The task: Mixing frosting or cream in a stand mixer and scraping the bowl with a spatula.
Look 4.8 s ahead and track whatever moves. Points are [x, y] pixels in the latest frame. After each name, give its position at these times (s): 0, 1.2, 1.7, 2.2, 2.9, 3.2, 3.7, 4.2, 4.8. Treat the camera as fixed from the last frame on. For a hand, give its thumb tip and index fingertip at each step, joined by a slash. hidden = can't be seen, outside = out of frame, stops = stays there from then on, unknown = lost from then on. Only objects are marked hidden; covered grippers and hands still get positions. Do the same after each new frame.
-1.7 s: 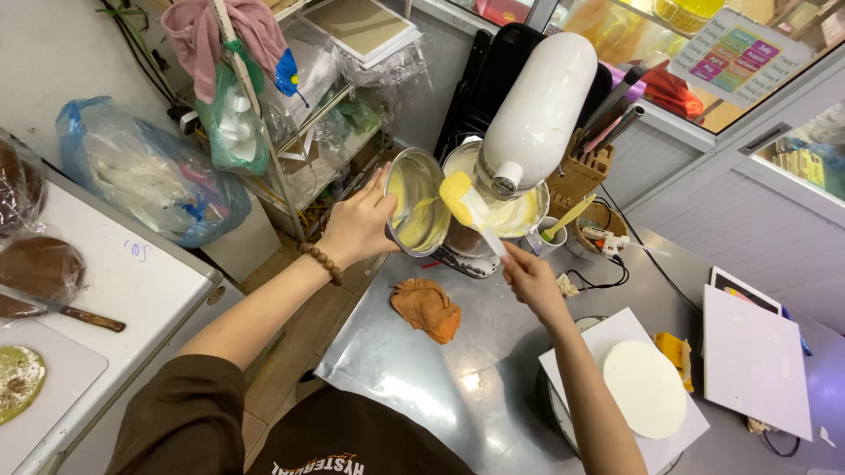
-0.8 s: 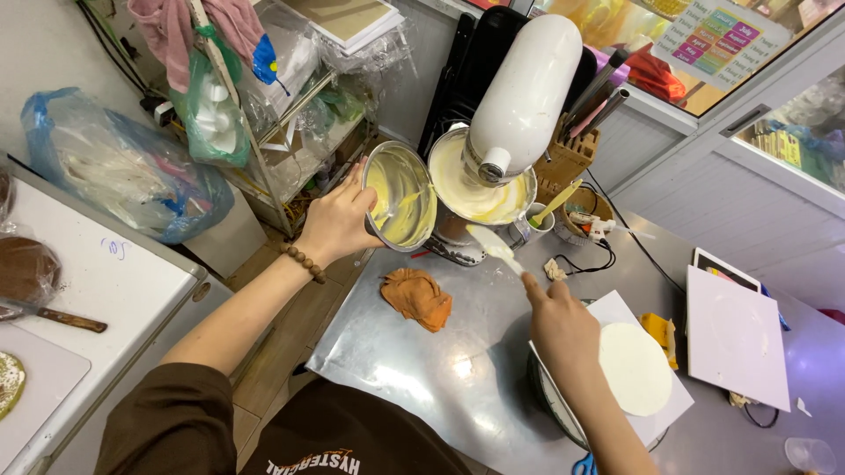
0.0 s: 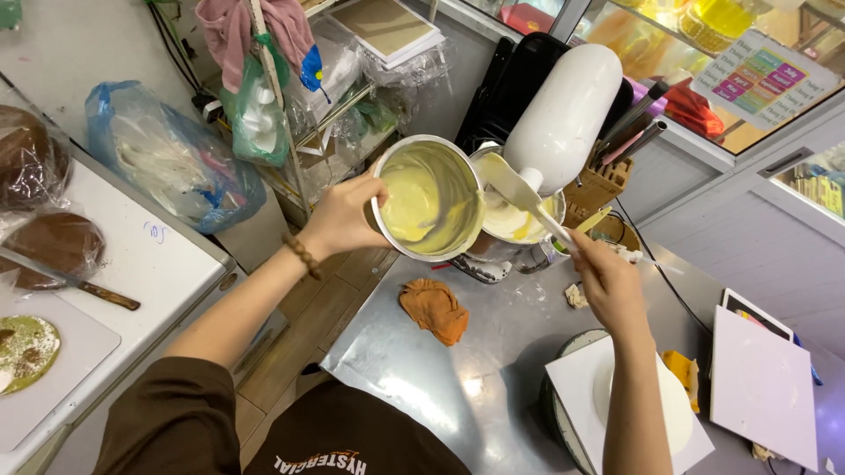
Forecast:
small stainless steel bowl: [426, 197] [392, 185] [428, 210] [420, 187] [402, 201] [418, 252] [427, 248] [412, 210] [393, 218]
white silicone spatula: [531, 205] [506, 261] [519, 250] [481, 274] [503, 283] [467, 236] [441, 302] [454, 263] [505, 246]
left hand: [402, 238]/[379, 207] [371, 209]/[342, 186] [394, 238]/[373, 203] [400, 223]/[370, 199] [382, 237]/[364, 214] [397, 286]/[392, 246] [415, 267]/[408, 262] [402, 243]/[396, 214] [384, 251]/[360, 230]
right hand: [576, 255]/[567, 232] [537, 308]/[531, 286] [543, 312]/[538, 290] [509, 333]/[506, 310] [541, 342]/[535, 312] [530, 271]/[504, 253] [464, 327]/[460, 311] [489, 305]/[471, 293] [520, 288]/[518, 269]

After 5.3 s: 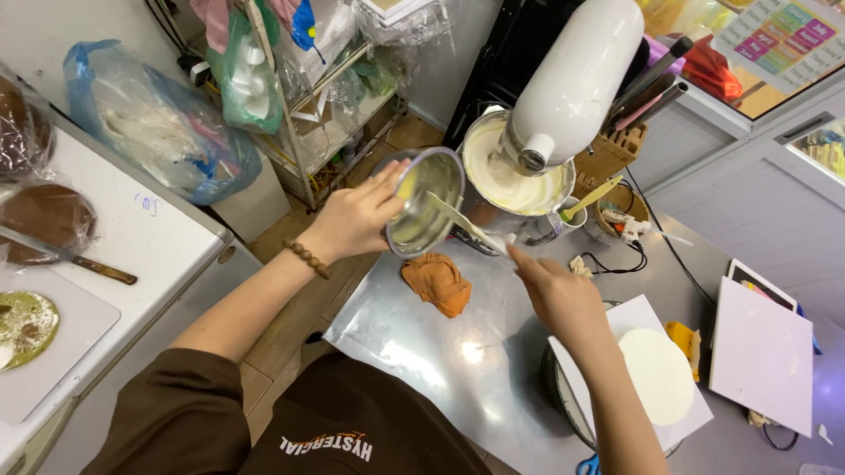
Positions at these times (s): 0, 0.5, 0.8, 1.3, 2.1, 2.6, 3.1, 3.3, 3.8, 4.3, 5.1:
small stainless steel bowl: [421, 202] [431, 220] [432, 213] [409, 189] [432, 230] [436, 222] [424, 201] [422, 198] [436, 211] [441, 219] [435, 218]
white silicone spatula: [471, 228] [453, 257] [428, 284] [520, 217] [476, 240] [459, 284] [513, 245] [527, 233] [490, 242] [471, 252] [529, 252]
left hand: [410, 241]/[397, 208] [417, 241]/[410, 232] [415, 232]/[403, 232] [397, 219]/[378, 197] [393, 256]/[419, 233] [424, 238]/[420, 242] [409, 228]/[404, 214] [405, 224]/[397, 206] [413, 231]/[415, 218] [420, 236]/[421, 234] [405, 264]/[383, 225]
right hand: [521, 271]/[509, 251] [480, 286]/[474, 272] [457, 301]/[439, 288] [536, 267]/[534, 240] [523, 291]/[504, 261] [492, 311]/[487, 297] [542, 287]/[532, 268] [544, 281]/[542, 256] [534, 298]/[521, 271] [515, 305]/[501, 274] [566, 299]/[558, 277]

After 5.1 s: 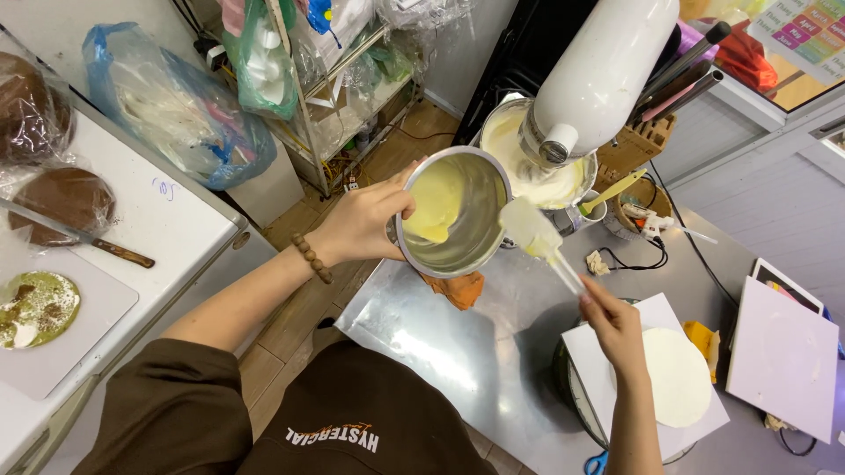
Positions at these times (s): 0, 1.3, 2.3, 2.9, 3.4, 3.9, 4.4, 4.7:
small stainless steel bowl: [453, 212] [451, 232] [421, 178] [464, 217] [458, 217] [477, 178] [475, 175] [472, 174]
white silicone spatula: [547, 249] [502, 227] [541, 219] [477, 212] [469, 221] [462, 214] [476, 183] [474, 179]
left hand: [420, 258]/[399, 218] [424, 249]/[431, 229] [395, 225]/[373, 195] [415, 246]/[404, 217] [410, 242]/[394, 216] [444, 226]/[412, 198] [442, 221]/[410, 200] [437, 218]/[407, 196]
right hand: [583, 300]/[576, 277] [552, 266]/[518, 239] [554, 267]/[556, 241] [520, 276]/[513, 246] [518, 281]/[507, 251] [486, 271]/[480, 244] [491, 237]/[484, 208] [495, 233]/[486, 206]

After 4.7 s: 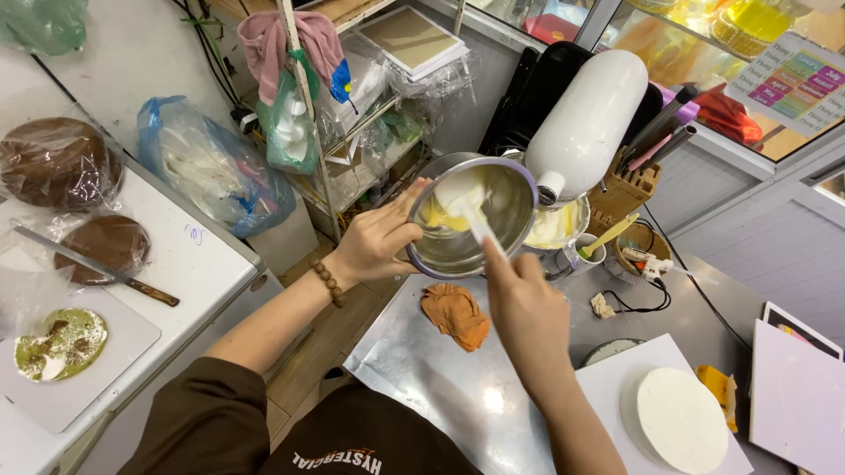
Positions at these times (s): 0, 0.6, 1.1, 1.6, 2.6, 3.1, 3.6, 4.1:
small stainless steel bowl: [471, 215] [473, 213] [469, 209] [469, 217] [447, 203] [406, 205] [415, 210] [459, 247]
white silicone spatula: [473, 219] [480, 223] [467, 245] [481, 221] [452, 250] [535, 243] [551, 278] [477, 245]
left hand: [441, 255]/[415, 235] [445, 253]/[419, 232] [443, 247]/[420, 232] [446, 251]/[425, 235] [428, 226]/[416, 228] [400, 235]/[377, 225] [407, 245]/[382, 228] [434, 288]/[413, 254]
right hand: [493, 267]/[484, 243] [498, 270]/[493, 245] [492, 289]/[485, 268] [514, 266]/[502, 242] [484, 279]/[463, 267] [552, 277]/[547, 256] [586, 325]/[586, 311] [525, 289]/[500, 262]

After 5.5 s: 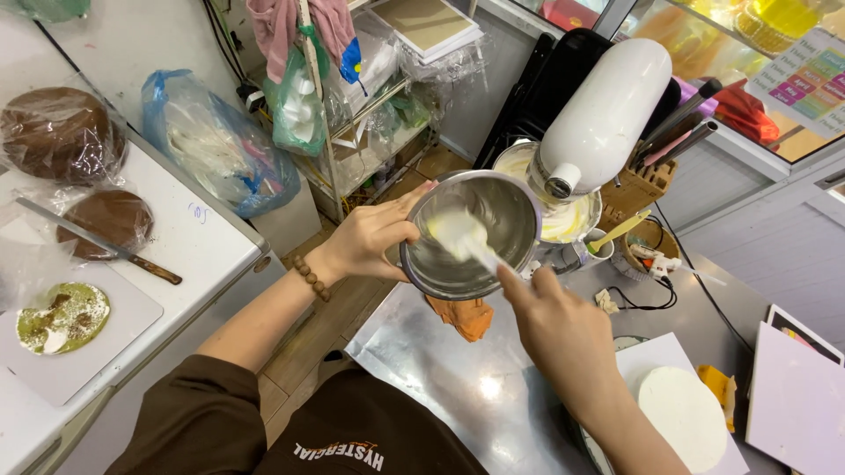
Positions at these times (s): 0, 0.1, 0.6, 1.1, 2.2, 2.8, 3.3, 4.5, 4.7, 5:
small stainless steel bowl: [470, 235] [475, 231] [470, 238] [466, 234] [426, 186] [472, 241] [464, 224] [461, 201] [453, 191] [455, 204]
white silicone spatula: [478, 249] [484, 223] [505, 205] [474, 276] [544, 266] [490, 236] [454, 255] [446, 254] [488, 216] [463, 228]
left hand: [432, 269]/[410, 238] [440, 270]/[416, 240] [448, 274]/[428, 236] [466, 256]/[451, 255] [409, 238]/[383, 218] [446, 285]/[421, 254] [436, 268]/[410, 244] [432, 241]/[418, 245] [425, 234]/[399, 228] [421, 245]/[398, 230]
right hand: [521, 292]/[503, 273] [525, 274]/[510, 250] [565, 228]/[528, 203] [496, 296]/[491, 287] [548, 317]/[552, 294] [520, 282]/[511, 255] [487, 308]/[471, 275] [454, 262]/[435, 265] [492, 259]/[479, 261] [489, 268]/[489, 268]

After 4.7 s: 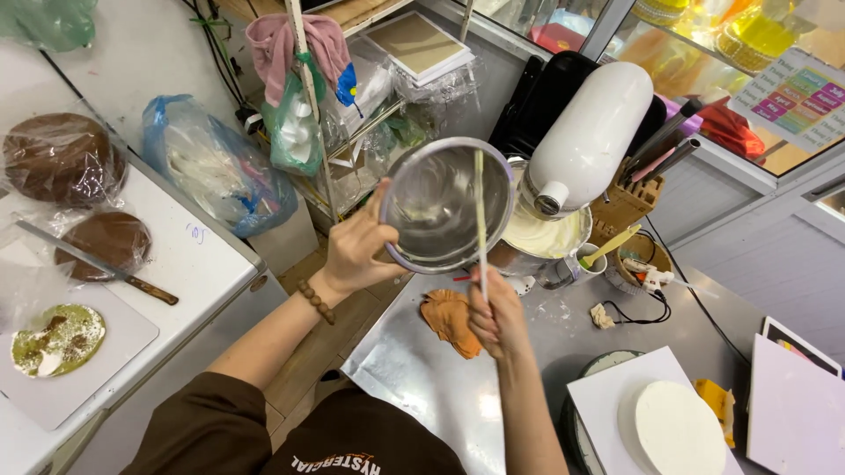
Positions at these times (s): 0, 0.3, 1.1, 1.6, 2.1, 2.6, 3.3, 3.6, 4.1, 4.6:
small stainless steel bowl: [446, 206] [449, 218] [443, 260] [423, 244] [419, 251] [449, 267] [442, 252] [452, 263] [447, 282] [450, 285]
white silicone spatula: [481, 230] [456, 241] [441, 266] [489, 262] [514, 276] [445, 300] [524, 263] [478, 265] [491, 271] [486, 271]
left hand: [420, 248]/[394, 242] [416, 258]/[393, 244] [392, 292]/[381, 251] [376, 274]/[373, 236] [376, 272]/[376, 235] [409, 289]/[396, 261] [409, 292]/[396, 258] [420, 299]/[406, 269] [421, 327]/[409, 272] [431, 328]/[419, 279]
right hand: [486, 272]/[473, 273] [483, 280]/[483, 280] [480, 295]/[487, 303] [541, 304]/[542, 302] [561, 314]/[553, 310] [461, 346]/[457, 340] [550, 322]/[549, 315] [522, 308]/[514, 282] [539, 303]/[527, 284] [540, 305]/[532, 292]

